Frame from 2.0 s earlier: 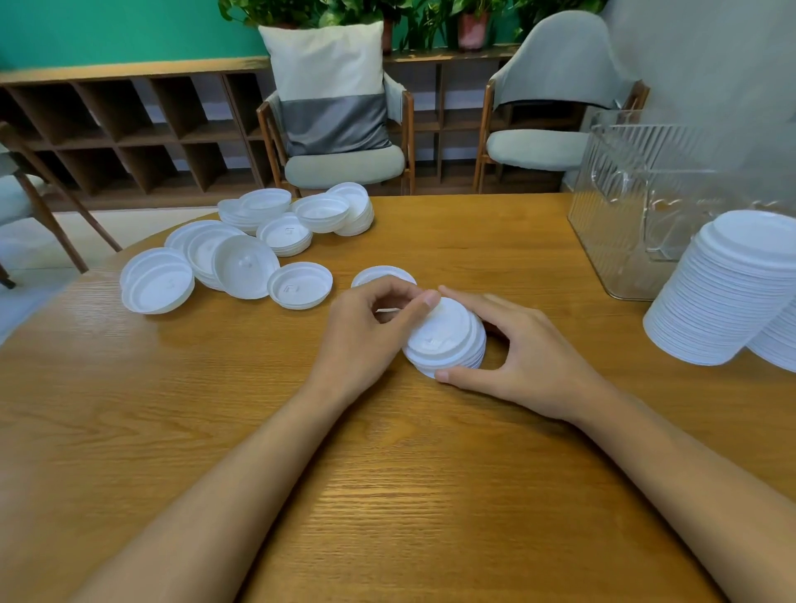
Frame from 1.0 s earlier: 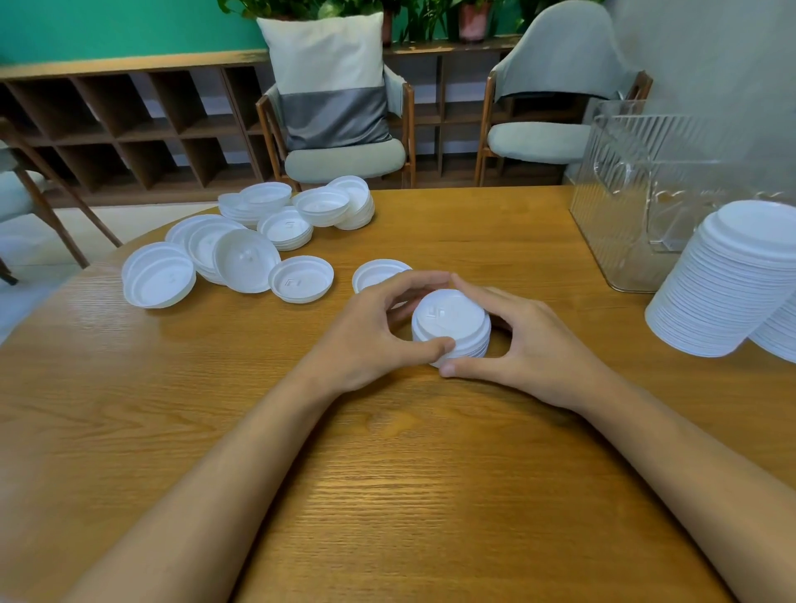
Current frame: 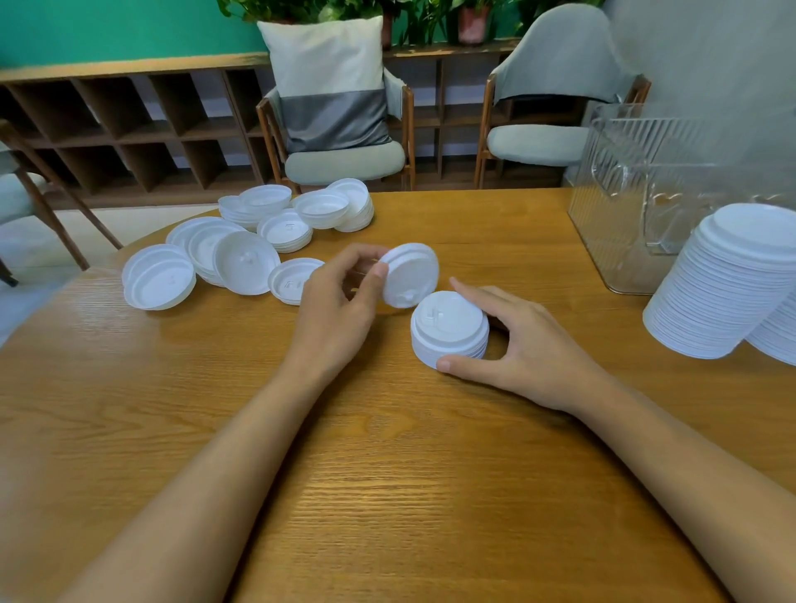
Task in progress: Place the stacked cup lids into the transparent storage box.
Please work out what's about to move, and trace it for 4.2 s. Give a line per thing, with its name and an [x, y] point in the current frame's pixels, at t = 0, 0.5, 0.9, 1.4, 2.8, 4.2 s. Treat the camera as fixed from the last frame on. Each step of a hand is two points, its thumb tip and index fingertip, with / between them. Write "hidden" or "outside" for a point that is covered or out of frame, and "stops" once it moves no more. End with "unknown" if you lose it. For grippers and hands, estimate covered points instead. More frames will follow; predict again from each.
white plastic cup lid: [407, 275] [426, 305] [430, 318] [442, 319] [392, 302] hidden
white plastic cup lid: [296, 281] [296, 281] [296, 281] [296, 281] [291, 280] [331, 305]
left hand: [382, 267]/[394, 262] [392, 274]/[416, 277] [455, 310]/[438, 304] [449, 358]/[440, 270] [301, 314]/[308, 290] [321, 283]/[331, 275]
right hand: [441, 367]/[448, 278] [440, 367]/[445, 265] [438, 369]/[437, 286] [438, 371]/[442, 275] [382, 359]/[395, 262] [338, 356]/[339, 269]

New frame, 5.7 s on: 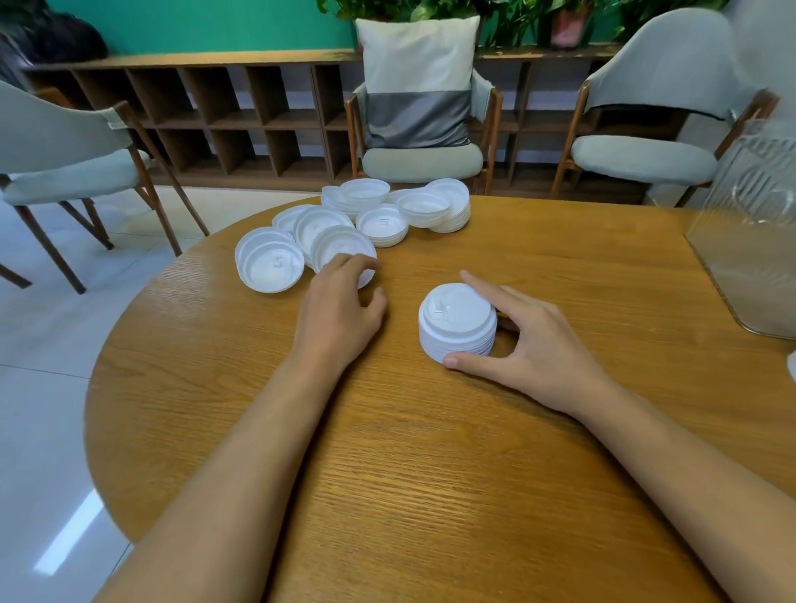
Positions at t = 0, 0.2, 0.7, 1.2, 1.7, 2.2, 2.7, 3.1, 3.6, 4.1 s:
white plastic cup lid: [345, 255] [361, 256] [390, 259] [438, 267] [466, 301] [464, 304] [470, 304] [470, 304] [470, 304] hidden
white plastic cup lid: hidden hidden [410, 254] [404, 254] [397, 255] [397, 255] [394, 256] [391, 268] [435, 276] [456, 304]
left hand: [379, 290]/[378, 266] [376, 298]/[381, 271] [398, 287]/[398, 279] [426, 294]/[417, 238] [460, 329]/[442, 276] [469, 333]/[454, 280] [403, 298]/[401, 263] [398, 284]/[391, 269] [421, 286]/[422, 246] [454, 323]/[454, 265]
right hand: [448, 363]/[461, 272] [448, 364]/[462, 271] [447, 356]/[462, 273] [449, 347]/[472, 257] [451, 348]/[465, 272] [448, 364]/[461, 269] [449, 359]/[467, 264] [447, 358]/[467, 265] [450, 342]/[477, 253] [449, 348]/[463, 265]

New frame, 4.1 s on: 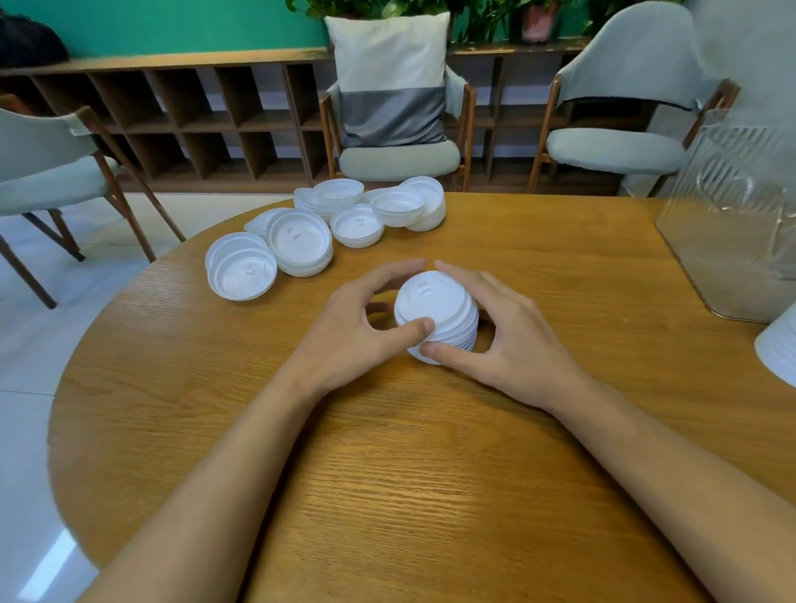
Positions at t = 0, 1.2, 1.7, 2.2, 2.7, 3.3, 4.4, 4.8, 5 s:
white plastic cup lid: [432, 303] [440, 300] [390, 301] [390, 301] [390, 301] [390, 301] [390, 301] hidden hidden
white plastic cup lid: [298, 237] [298, 237] [298, 237] [298, 237] [315, 250] [406, 274] [483, 292] [515, 312] [517, 311]
white plastic cup lid: [243, 272] [243, 272] [243, 272] [243, 272] [262, 292] [365, 333] [402, 317] stops
white plastic cup lid: hidden hidden hidden hidden hidden [305, 306] [330, 301] stops
small nested pile of white cup lids: [260, 223] [260, 223] [260, 223] [260, 223] [284, 231] hidden [360, 254] stops
left hand: [430, 323]/[428, 265] [456, 319]/[435, 274] [283, 292]/[259, 260] [285, 224]/[245, 196] [317, 252]/[294, 233] [419, 284]/[382, 250] [449, 290]/[466, 266] [509, 346]/[504, 285] [522, 338]/[508, 272]
right hand: [426, 349]/[437, 264] [427, 352]/[438, 267] [371, 355]/[388, 266] [359, 352]/[374, 264] [362, 355]/[375, 267] [487, 365]/[502, 273] [494, 359]/[512, 269] [495, 358]/[509, 278] [497, 351]/[506, 279]

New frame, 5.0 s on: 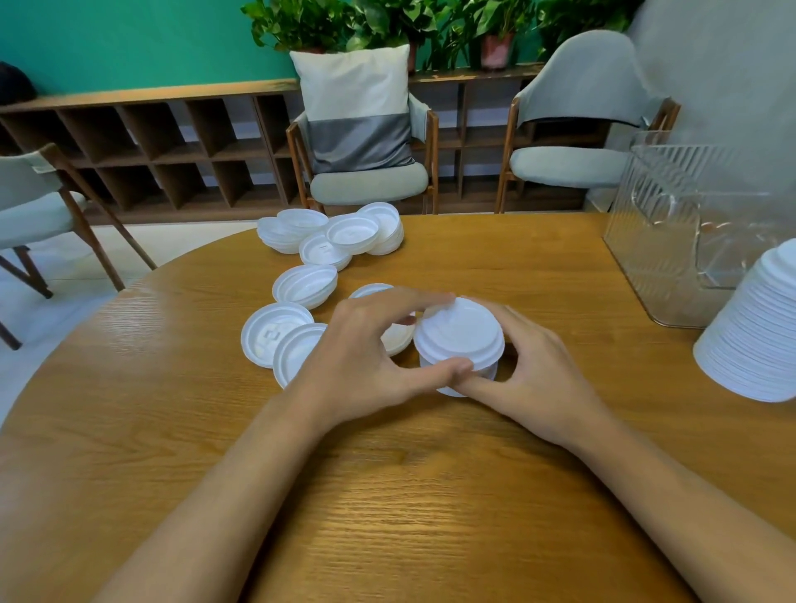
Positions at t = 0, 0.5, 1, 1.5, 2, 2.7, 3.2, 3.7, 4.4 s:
white plastic cup lid: [378, 310] [378, 310] [378, 310] [377, 309] [399, 294] [447, 328] [449, 329] [456, 332] [470, 324]
left hand: [463, 360]/[448, 296] [463, 361]/[448, 294] [461, 363]/[448, 300] [401, 345]/[406, 318] [412, 322]/[404, 297] [423, 309]/[431, 302] [448, 345]/[454, 291] [477, 358]/[447, 314] [392, 343]/[410, 323]
right hand: [442, 374]/[452, 301] [445, 383]/[463, 282] [446, 393]/[458, 288] [451, 372]/[468, 286] [449, 371]/[467, 286] [442, 380]/[459, 283] [443, 382]/[454, 291] [445, 389]/[455, 292] [453, 365]/[470, 285]

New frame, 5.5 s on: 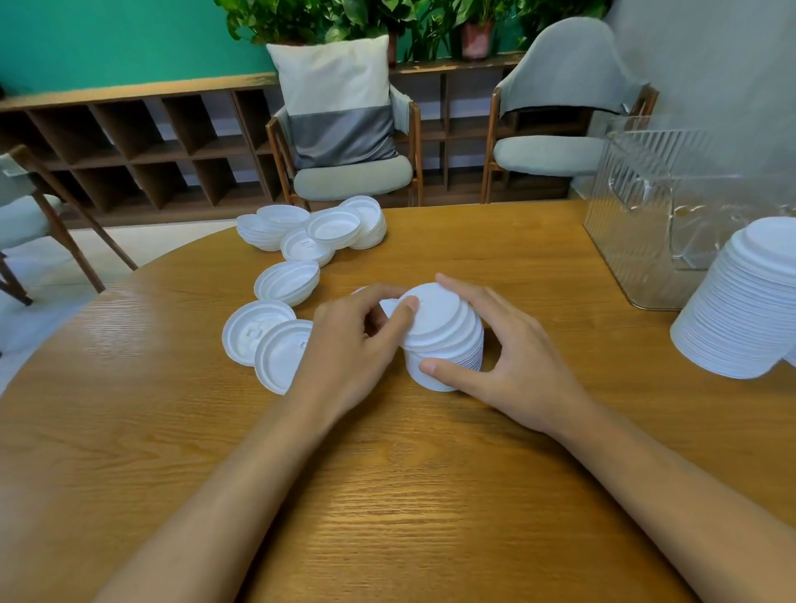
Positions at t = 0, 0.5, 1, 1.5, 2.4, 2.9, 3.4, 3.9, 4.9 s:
white plastic cup lid: [432, 313] [440, 319] [448, 318] [448, 318] [448, 318] hidden hidden hidden hidden
white plastic cup lid: [381, 306] [381, 306] [381, 306] [381, 298] [414, 285] [436, 315] [434, 321] [376, 341] [376, 341]
white plastic cup lid: [287, 356] [287, 356] [287, 356] [287, 356] [287, 356] [287, 356] [287, 356] [266, 387] [302, 300]
left hand: [408, 299]/[412, 298] [455, 342]/[428, 293] [408, 298]/[413, 302] [384, 316]/[380, 316] [396, 289]/[398, 250] [435, 334]/[425, 275] [457, 342]/[425, 299] [342, 369]/[331, 336] [317, 287]/[326, 248]
right hand: [426, 366]/[437, 277] [425, 373]/[439, 272] [426, 372]/[435, 284] [432, 361]/[444, 279] [429, 353]/[453, 256] [426, 365]/[441, 275] [423, 379]/[437, 277] [417, 373]/[429, 281] [379, 363]/[399, 274]

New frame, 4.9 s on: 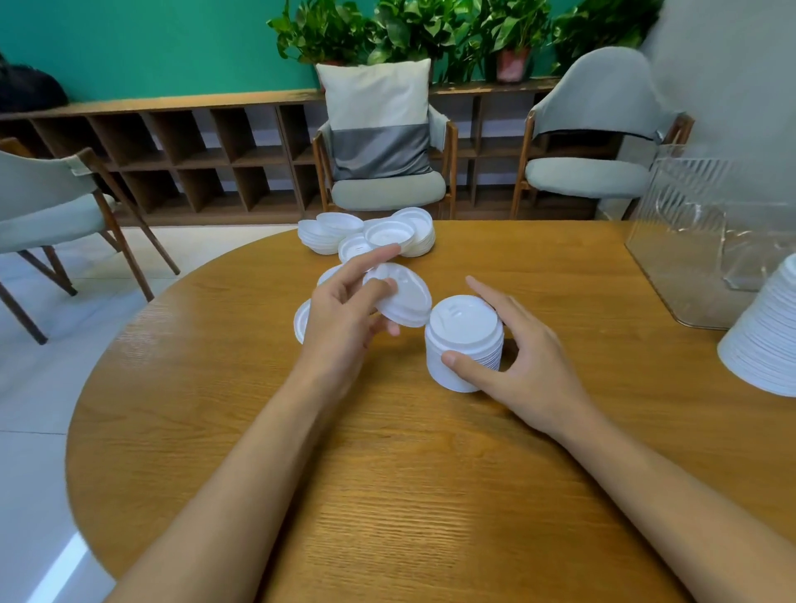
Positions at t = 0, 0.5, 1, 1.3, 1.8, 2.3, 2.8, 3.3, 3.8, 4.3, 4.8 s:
white plastic cup lid: [398, 295] [444, 303] [456, 320] [456, 322] [458, 322] [458, 322] [458, 322] [458, 322] hidden hidden hidden
white plastic cup lid: [308, 322] [308, 322] [308, 322] [308, 322] [308, 322] [358, 310] [383, 311] [382, 284] [447, 319] [454, 321] [462, 323]
white plastic cup lid: hidden hidden hidden hidden hidden [362, 315] [400, 309] [411, 315] stops
left hand: [392, 287]/[402, 252] [431, 308]/[424, 278] [467, 332]/[445, 287] [471, 343]/[447, 292] [382, 310]/[354, 274] [391, 324]/[352, 276] [410, 336]/[379, 279] [396, 306]/[367, 262] [464, 347]/[436, 288] [473, 337]/[444, 296] [418, 316]/[411, 305]
right hand: [446, 359]/[465, 280] [442, 360]/[475, 263] [444, 362]/[457, 284] [442, 371]/[457, 281] [441, 374]/[457, 289] [442, 371]/[458, 287] [440, 369]/[457, 287] [440, 369]/[456, 288] [440, 367]/[457, 281] [439, 368]/[456, 282] [442, 369]/[457, 293]

